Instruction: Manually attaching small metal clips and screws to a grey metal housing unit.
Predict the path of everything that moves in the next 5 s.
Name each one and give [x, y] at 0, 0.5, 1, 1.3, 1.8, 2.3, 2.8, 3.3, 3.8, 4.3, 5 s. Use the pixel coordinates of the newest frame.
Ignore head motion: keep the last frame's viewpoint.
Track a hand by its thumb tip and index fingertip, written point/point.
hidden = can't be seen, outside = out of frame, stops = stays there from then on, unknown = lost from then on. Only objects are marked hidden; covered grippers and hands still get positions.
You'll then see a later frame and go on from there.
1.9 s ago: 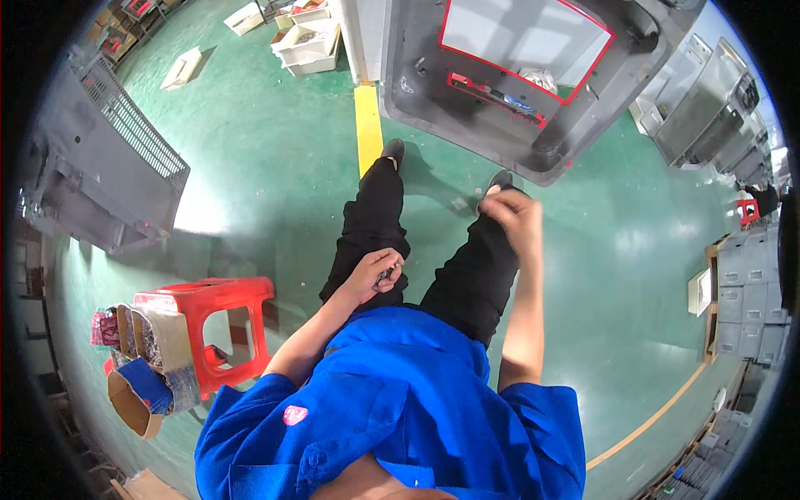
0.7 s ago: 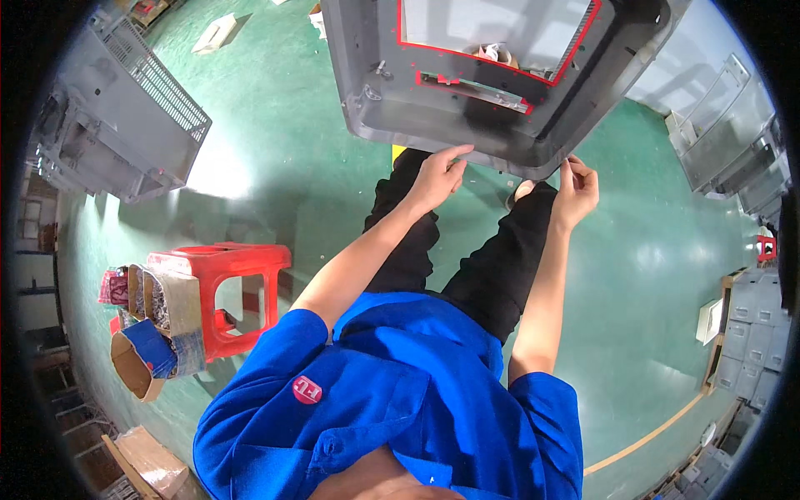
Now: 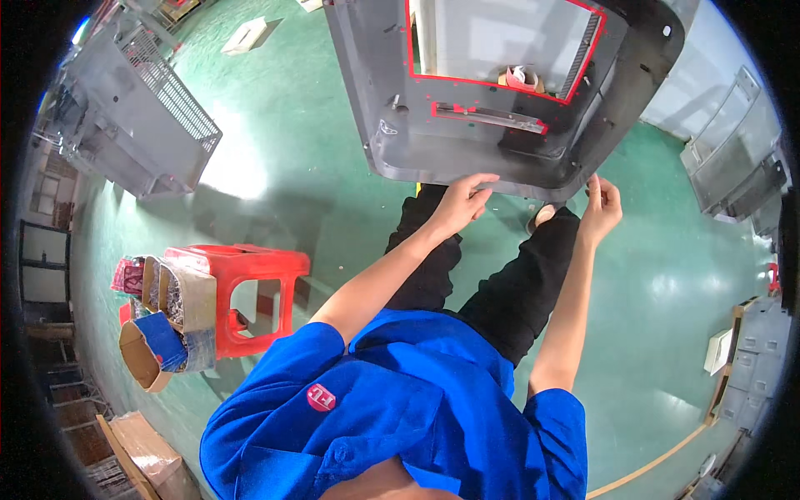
grey metal housing with red-edged window: [494, 87] [503, 50] [503, 50] [475, 9] outside outside [436, 6] stops
handful of small metal screws: hidden [471, 226] [462, 213] hidden hidden hidden hidden hidden [517, 264] [523, 261] [525, 252]
left hand: [491, 193]/[497, 182] [471, 191]/[493, 201] [467, 186]/[482, 196] [478, 176]/[483, 161] [478, 189]/[479, 162] [495, 199]/[492, 166] [512, 237]/[514, 216] [515, 236]/[522, 245] [528, 238]/[537, 246] [533, 238]/[545, 244] [535, 236]/[542, 240]
right hand: [592, 180]/[593, 186] [479, 224]/[483, 212] [497, 189]/[499, 183] [635, 45]/[633, 41] unknown

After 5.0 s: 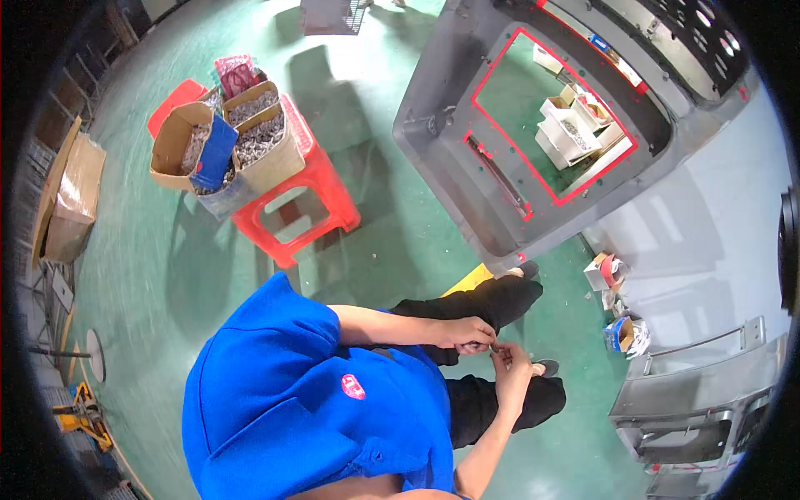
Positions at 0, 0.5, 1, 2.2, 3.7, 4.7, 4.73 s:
grey metal housing with red-edged window: [562, 119] [545, 95] [527, 77] [466, 31] [369, 16] [365, 8] [365, 8]
left hand: [493, 343]/[495, 351] [410, 195]/[439, 168] [414, 207]/[440, 179] [405, 269]/[425, 232] [355, 139]/[369, 120] [433, 260]/[449, 263] [433, 263]/[448, 267]
right hand: [497, 356]/[503, 349] [451, 343]/[448, 336] [469, 162]/[469, 152] [477, 38]/[475, 33] [364, 195]/[372, 192] [429, 267]/[432, 268] [428, 270]/[431, 273]

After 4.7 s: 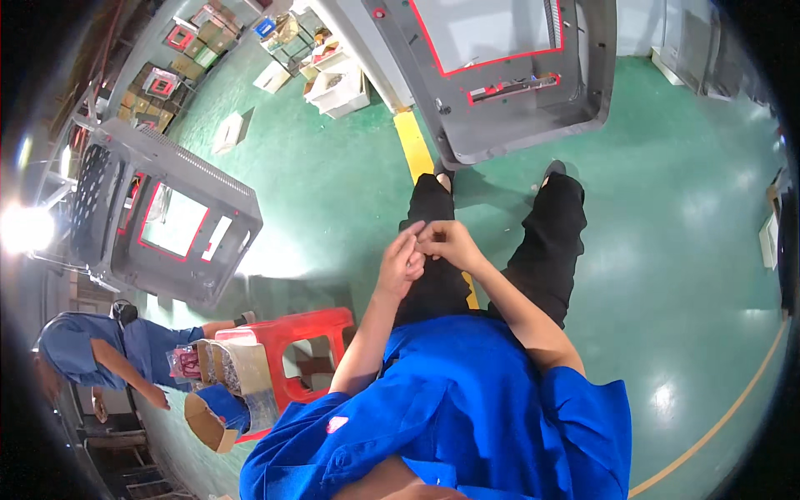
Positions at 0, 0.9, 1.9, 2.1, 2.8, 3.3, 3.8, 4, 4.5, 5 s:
grey metal housing with red-edged window: [496, 59] [486, 28] [455, 19] [445, 23] [435, 38] [412, 45] [366, 58] [341, 49] [303, 52] [299, 56]
handful of small metal screws: hidden [431, 258] [455, 248] [463, 253] [461, 265] [462, 264] [463, 263] [465, 265] [470, 269] [464, 278]
left hand: [413, 238]/[424, 226] [434, 239]/[443, 234] [452, 232]/[464, 230] [459, 238]/[474, 235] [463, 242]/[475, 246] [465, 242]/[473, 255] [465, 245]/[476, 250] [470, 247]/[480, 249] [473, 242]/[484, 254] [458, 238]/[462, 267]
right hand: [418, 245]/[422, 244] [495, 171]/[501, 160] [448, 170]/[453, 164] [443, 177]/[447, 171] [454, 187]/[455, 181] [457, 190]/[459, 186] [451, 185]/[455, 181] [447, 181]/[453, 178] [446, 183]/[448, 179] [435, 189]/[437, 184]

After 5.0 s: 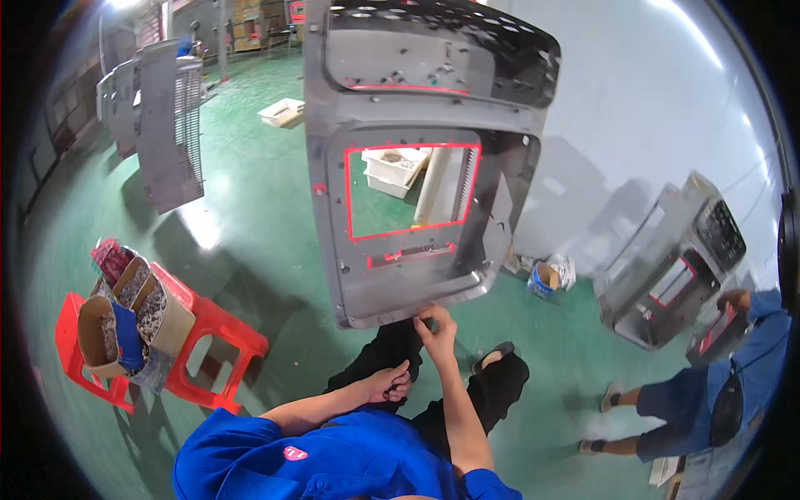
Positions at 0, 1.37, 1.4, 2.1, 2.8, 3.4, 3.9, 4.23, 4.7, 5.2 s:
grey metal housing with red-edged window: [419, 162] [361, 177] stops
grey metal housing with red-edged window: [672, 265] [672, 265] [672, 265] [672, 265] [635, 260] [631, 267] [617, 246] [576, 229] [576, 229] [581, 249]
handful of small metal screws: [391, 391] [390, 382] [389, 383] [391, 389] [384, 391] hidden hidden hidden [421, 314] [419, 355]
left hand: [405, 361]/[394, 383] [400, 364]/[397, 377] [401, 364]/[398, 377] [406, 373]/[409, 386] [405, 378]/[410, 390] [406, 379]/[410, 386] [407, 379]/[415, 389] [418, 321]/[433, 319] [421, 290]/[439, 291] [428, 340]/[435, 352]
right hand: [417, 319]/[421, 316] [415, 367]/[418, 363] [422, 363]/[424, 358] [615, 239]/[617, 236] [627, 232]/[630, 230] [643, 184]/[645, 178] [621, 157]/[622, 151] [445, 309]/[447, 301] [449, 271]/[450, 268] [521, 245]/[520, 242]

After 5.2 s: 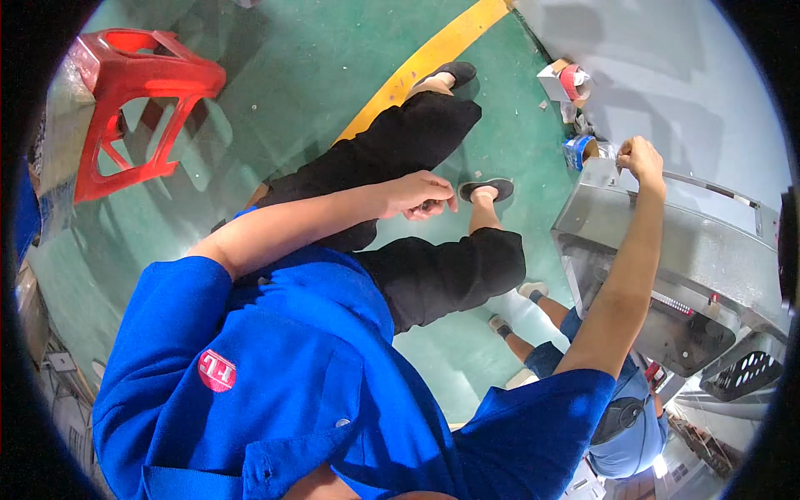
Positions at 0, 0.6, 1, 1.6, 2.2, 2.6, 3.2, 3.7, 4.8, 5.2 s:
grey metal housing with red-edged window: [675, 275] [676, 287] [713, 252] [713, 252] [713, 252] [713, 252] [717, 270] [719, 266] [667, 242] [652, 243]
handful of small metal screws: [429, 205] [432, 203] [434, 202] [490, 211] [570, 226] [584, 213] [598, 199] [595, 206] [600, 216] [582, 237]
left hand: [453, 193]/[451, 211] [455, 198]/[456, 208] [458, 191]/[465, 202] [504, 175]/[534, 169] [608, 209]/[628, 184] [686, 273]/[696, 239] [612, 175]/[628, 179] [609, 178]/[626, 186] [604, 196]/[636, 198] [591, 221]/[619, 220]
right hand: [625, 158]/[627, 154] [622, 172]/[622, 167] [594, 162]/[604, 158] [513, 190]/[516, 179] [766, 286]/[784, 257] [692, 278]/[695, 260] unknown

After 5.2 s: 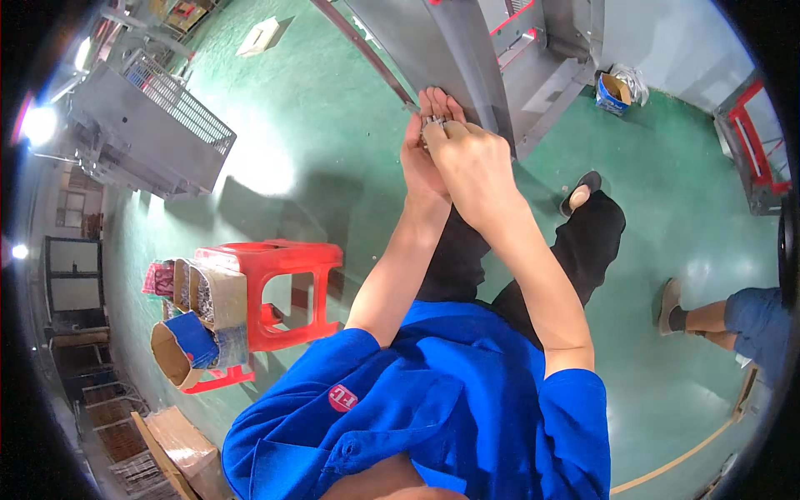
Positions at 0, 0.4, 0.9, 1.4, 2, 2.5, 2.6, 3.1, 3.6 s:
grey metal housing with red-edged window: [481, 56] [506, 87] [486, 79] [395, 49] [305, 42] [305, 42] [309, 85] [347, 81] [363, 53]
handful of small metal screws: [432, 125] [455, 138] [451, 137] [405, 125] hidden hidden hidden hidden hidden
left hand: [416, 114]/[424, 91] [437, 118]/[438, 95] [434, 114]/[435, 93] [384, 109]/[384, 89] [405, 211]/[420, 200] [366, 159]/[377, 169] [355, 158]/[358, 166] [371, 163]/[371, 167] [423, 170]/[419, 169]
right hand: [446, 151]/[445, 143] [541, 176]/[548, 169] [533, 157]/[539, 154] [478, 140]/[482, 131] [407, 233]/[407, 226] [431, 209]/[430, 198] [449, 201]/[451, 192] [513, 172]/[516, 165] [555, 129]/[558, 125]

